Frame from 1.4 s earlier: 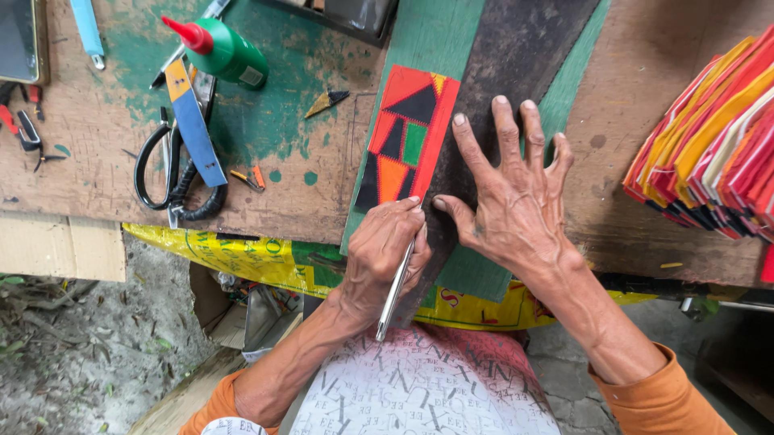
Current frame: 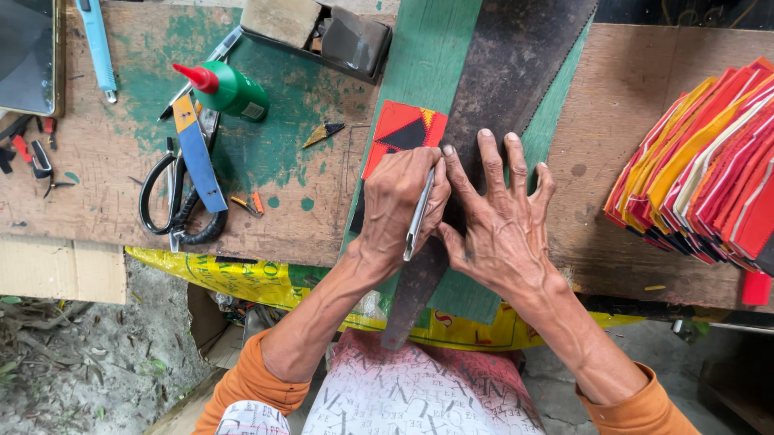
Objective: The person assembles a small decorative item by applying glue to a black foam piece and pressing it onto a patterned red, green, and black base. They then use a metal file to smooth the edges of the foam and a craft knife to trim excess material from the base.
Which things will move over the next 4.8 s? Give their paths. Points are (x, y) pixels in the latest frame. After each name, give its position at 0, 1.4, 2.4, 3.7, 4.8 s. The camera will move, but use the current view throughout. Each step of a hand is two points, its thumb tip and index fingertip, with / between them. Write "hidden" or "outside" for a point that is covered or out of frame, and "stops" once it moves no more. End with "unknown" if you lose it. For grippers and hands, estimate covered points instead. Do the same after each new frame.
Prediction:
red patterned patchwork piece: (397, 143) (397, 143) (397, 143) (370, 220) (377, 250)
silver craft knife: (420, 211) (382, 269) (394, 304) (258, 328) (363, 253)
dark handsaw blade: (486, 127) (479, 145) (480, 146) (534, 147) (534, 147)
left hand: (442, 171)/(434, 168) (417, 232)/(411, 220) (414, 254)/(413, 240) (288, 286)/(296, 268) (389, 219)/(387, 200)
right hand: (443, 232)/(446, 152) (435, 230)/(447, 154) (435, 228)/(448, 153) (461, 190)/(473, 182) (442, 191)/(435, 164)

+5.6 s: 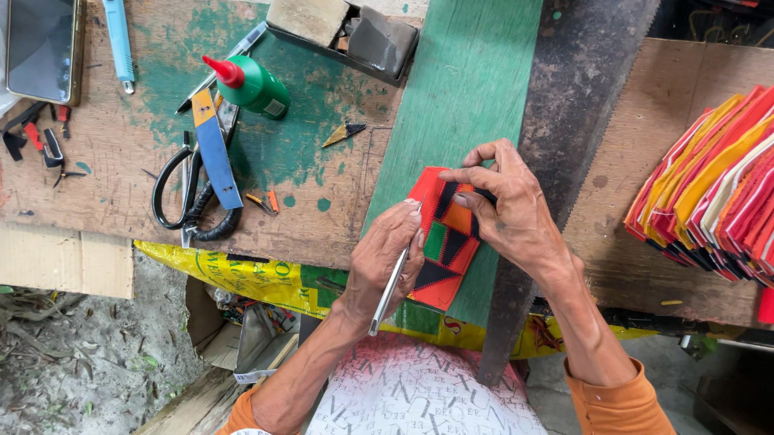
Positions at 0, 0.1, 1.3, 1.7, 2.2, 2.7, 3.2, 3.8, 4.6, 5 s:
silver craft knife: (392, 280) (393, 281) (405, 280) (406, 284) (406, 270) (389, 273) (391, 271) (395, 272) (404, 272) (405, 280)

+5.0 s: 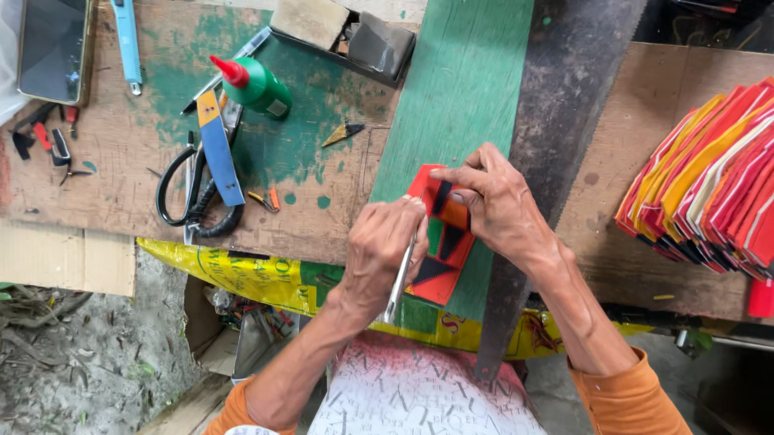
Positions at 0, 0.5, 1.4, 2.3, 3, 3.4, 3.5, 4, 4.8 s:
left hand: (423, 216)/(421, 203) (410, 236)/(410, 217) (424, 225)/(421, 203) (424, 221)/(423, 199) (424, 226)/(425, 209) (417, 227)/(419, 211) (417, 227)/(420, 208) (422, 219)/(424, 201) (431, 218)/(431, 198)

